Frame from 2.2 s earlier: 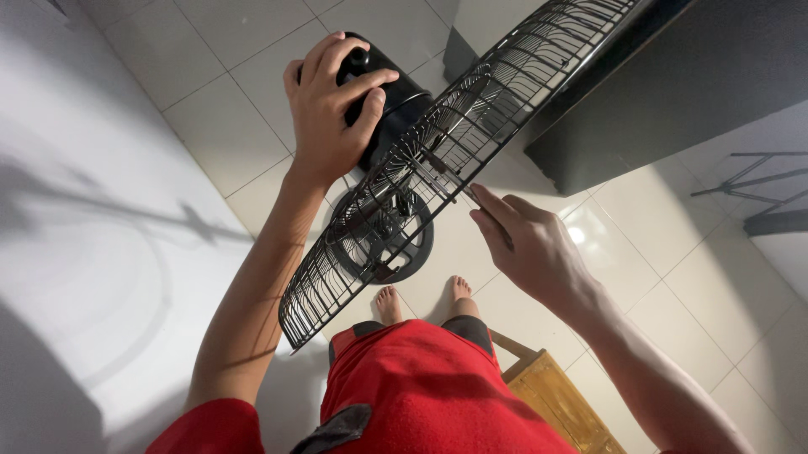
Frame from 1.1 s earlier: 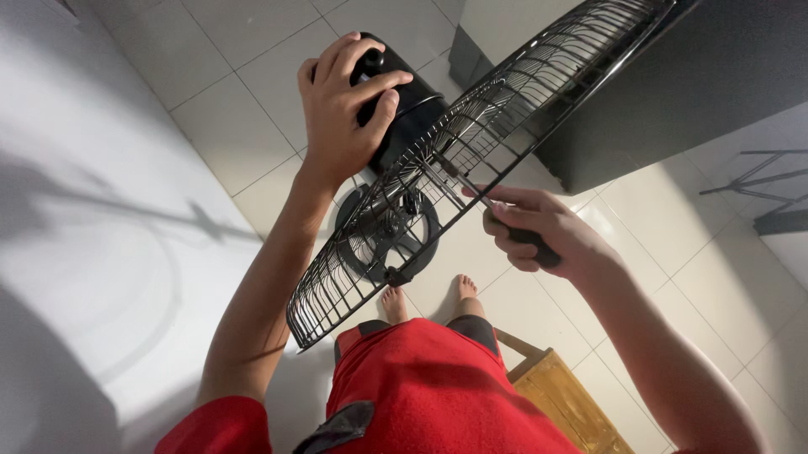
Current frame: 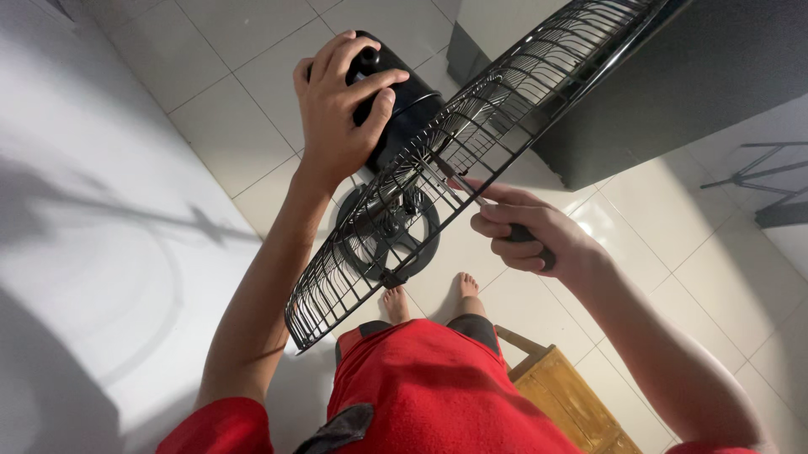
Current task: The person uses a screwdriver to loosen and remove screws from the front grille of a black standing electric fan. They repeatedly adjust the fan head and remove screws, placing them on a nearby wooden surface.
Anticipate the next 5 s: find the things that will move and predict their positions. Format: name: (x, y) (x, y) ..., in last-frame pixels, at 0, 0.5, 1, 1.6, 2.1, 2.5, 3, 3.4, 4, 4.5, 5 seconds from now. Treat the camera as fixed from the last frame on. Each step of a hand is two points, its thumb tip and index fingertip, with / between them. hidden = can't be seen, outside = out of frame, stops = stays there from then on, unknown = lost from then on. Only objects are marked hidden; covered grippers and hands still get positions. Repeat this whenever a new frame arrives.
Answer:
right hand: (486, 206)/(452, 182) (484, 219)/(472, 177) (499, 209)/(467, 201) (505, 199)/(472, 225) (497, 215)/(486, 232) (490, 229)/(498, 209) (506, 204)/(496, 235) (493, 223)/(504, 223) (483, 218)/(503, 236) (506, 195)/(498, 228) (482, 221)/(498, 217)

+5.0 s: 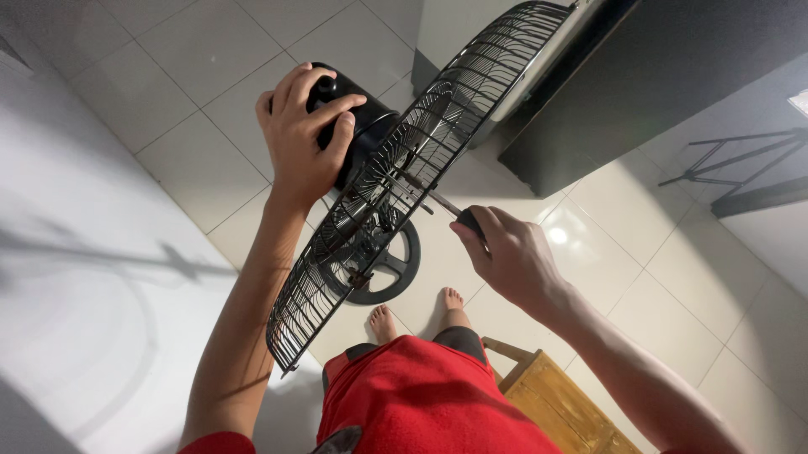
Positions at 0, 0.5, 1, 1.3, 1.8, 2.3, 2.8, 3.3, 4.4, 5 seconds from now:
right hand: (453, 230)/(468, 224) (464, 216)/(464, 243) (456, 229)/(464, 224) (469, 202)/(464, 238) (458, 225)/(468, 220) (470, 218)/(471, 241) (472, 215)/(462, 231) (463, 227)/(477, 239) (467, 227)/(462, 205) (469, 226)/(475, 193)

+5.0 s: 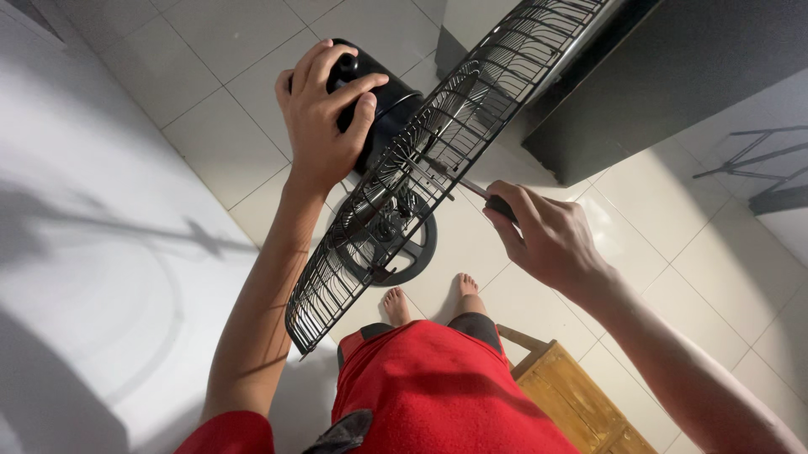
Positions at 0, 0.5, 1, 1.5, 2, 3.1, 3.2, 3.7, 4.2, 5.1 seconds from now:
right hand: (488, 215)/(495, 181) (504, 195)/(485, 181) (494, 206)/(493, 180) (487, 212)/(490, 177) (493, 204)/(473, 194) (478, 207)/(472, 167) (484, 211)/(490, 160) (494, 197)/(484, 228) (488, 220)/(494, 214) (481, 219)/(491, 206)

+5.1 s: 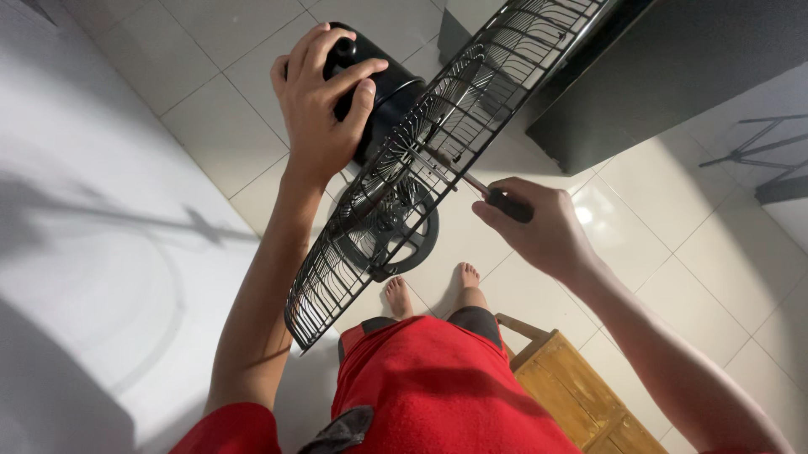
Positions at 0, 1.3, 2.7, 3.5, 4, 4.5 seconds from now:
right hand: (481, 210)/(492, 196) (485, 204)/(500, 191) (488, 211)/(498, 182) (493, 191)/(479, 231) (476, 213)/(490, 196) (480, 199)/(501, 160)

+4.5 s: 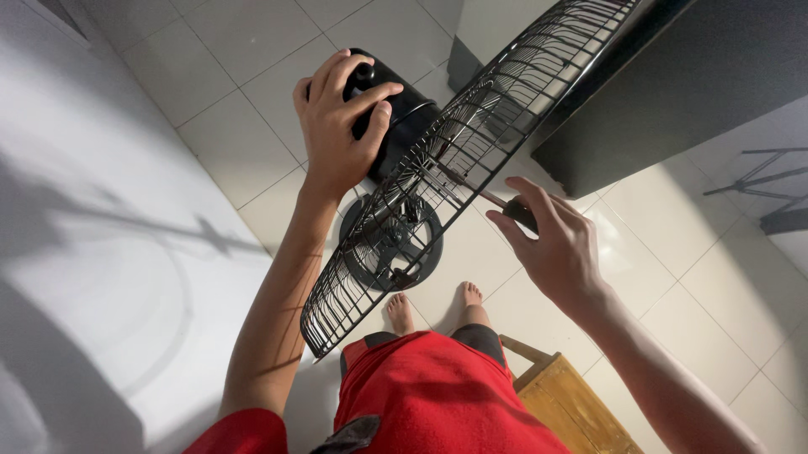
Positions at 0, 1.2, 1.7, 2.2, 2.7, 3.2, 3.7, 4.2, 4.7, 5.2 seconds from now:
black-handled screwdriver: (502, 204) (495, 219) (503, 204) (501, 209) (498, 215) (496, 211) (494, 204) (490, 198) (503, 209) (517, 221)
right hand: (489, 213)/(510, 177) (505, 219)/(489, 230) (500, 219)/(513, 199) (496, 223)/(509, 212) (498, 231)/(502, 232) (500, 210)/(491, 213) (488, 212)/(490, 211) (447, 193)/(457, 171) (445, 171)/(433, 173) (447, 177)/(446, 166)

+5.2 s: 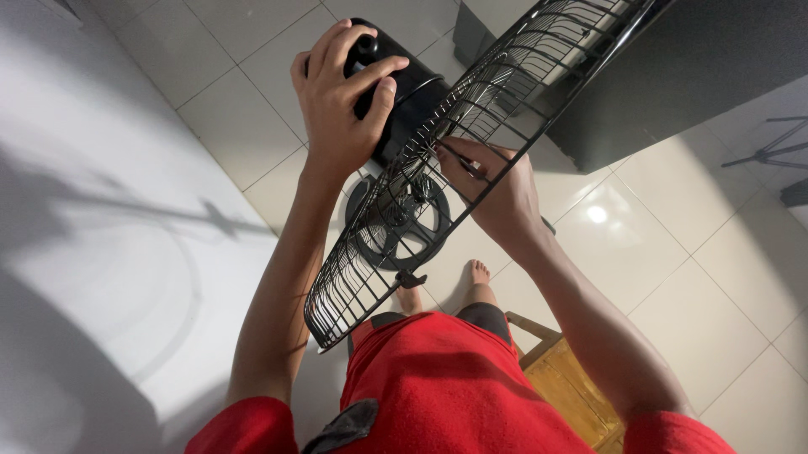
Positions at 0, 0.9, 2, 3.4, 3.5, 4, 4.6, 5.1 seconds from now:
black-handled screwdriver: (518, 202) hidden hidden (474, 406) (482, 412) (562, 363) (557, 292) (553, 223)
black standing fan with wire grille: (423, 126) (423, 127) (313, 100) stops
small silver screw: (437, 146) (445, 142) (604, 267) (551, 433) (551, 433) (551, 433) (551, 433) hidden
left hand: (388, 85)/(401, 68) (391, 84)/(404, 67) (286, 267)/(293, 255) (526, 355)/(527, 353) (527, 356)/(525, 354) (565, 360)/(551, 369) (542, 303)/(544, 306) (448, 186)/(454, 175)
right hand: (444, 157)/(443, 145) (448, 159)/(451, 136) (589, 272)/(579, 265) (499, 412)/(494, 403) (506, 412)/(501, 405) (587, 341)/(574, 339) (561, 289)/(545, 291) (553, 226)/(537, 215)

